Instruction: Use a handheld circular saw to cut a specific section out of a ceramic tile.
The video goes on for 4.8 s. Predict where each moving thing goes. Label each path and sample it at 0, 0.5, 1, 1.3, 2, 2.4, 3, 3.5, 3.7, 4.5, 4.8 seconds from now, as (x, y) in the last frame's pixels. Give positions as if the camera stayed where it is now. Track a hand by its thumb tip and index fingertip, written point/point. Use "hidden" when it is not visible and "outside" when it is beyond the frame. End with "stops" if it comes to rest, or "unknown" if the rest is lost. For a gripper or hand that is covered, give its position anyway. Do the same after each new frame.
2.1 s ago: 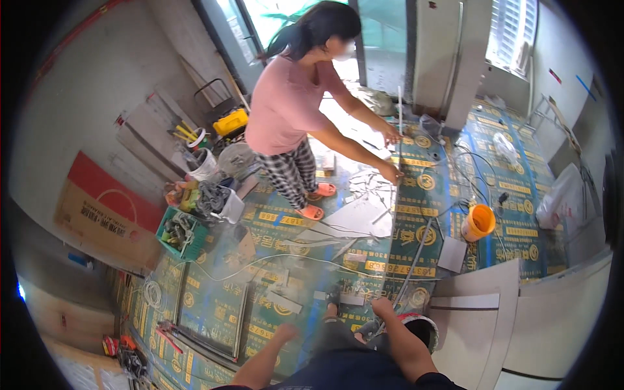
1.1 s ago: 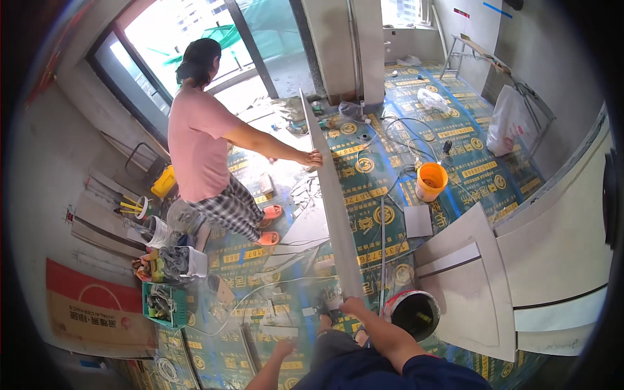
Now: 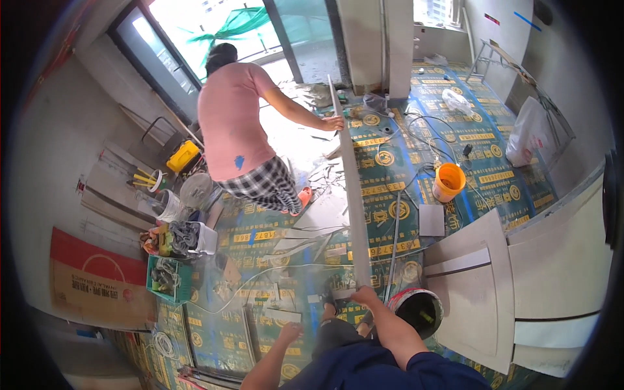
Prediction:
large grey ceramic tile: (353, 190) (357, 185) (356, 185) (354, 184) (355, 189) (365, 191) (361, 188) (363, 190) (378, 179) (378, 185) (371, 187)
left hand: (301, 326)/(302, 328) (309, 335)/(308, 332) (313, 336)/(311, 334) (309, 335)/(309, 338) (310, 336)/(309, 338) (311, 336)/(310, 335) (303, 331)/(301, 331) (306, 335)/(305, 335) (315, 326)/(312, 327) (312, 331)/(310, 327) (308, 326)/(306, 325)
right hand: (349, 297)/(358, 294) (368, 293)/(375, 293) (371, 291)/(375, 291) (366, 292)/(372, 291) (374, 292)/(378, 291) (389, 291)/(392, 287) (377, 292)/(381, 291) (388, 293)/(387, 293) (396, 286)/(396, 285) (396, 287)/(398, 289) (392, 291)/(393, 291)

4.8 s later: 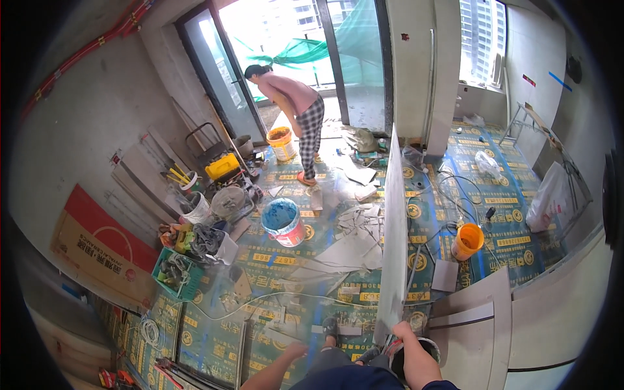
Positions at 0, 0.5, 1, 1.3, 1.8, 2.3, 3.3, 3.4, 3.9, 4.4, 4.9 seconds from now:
left hand: (309, 350)/(307, 349) (303, 346)/(302, 346) (302, 339)/(302, 339) (298, 334)/(298, 335) (302, 332)/(299, 332) (299, 332)/(296, 333) (292, 226)/(292, 213) (305, 247)/(307, 231) (295, 324)/(295, 327) (300, 330)/(301, 327) (298, 333)/(298, 334)

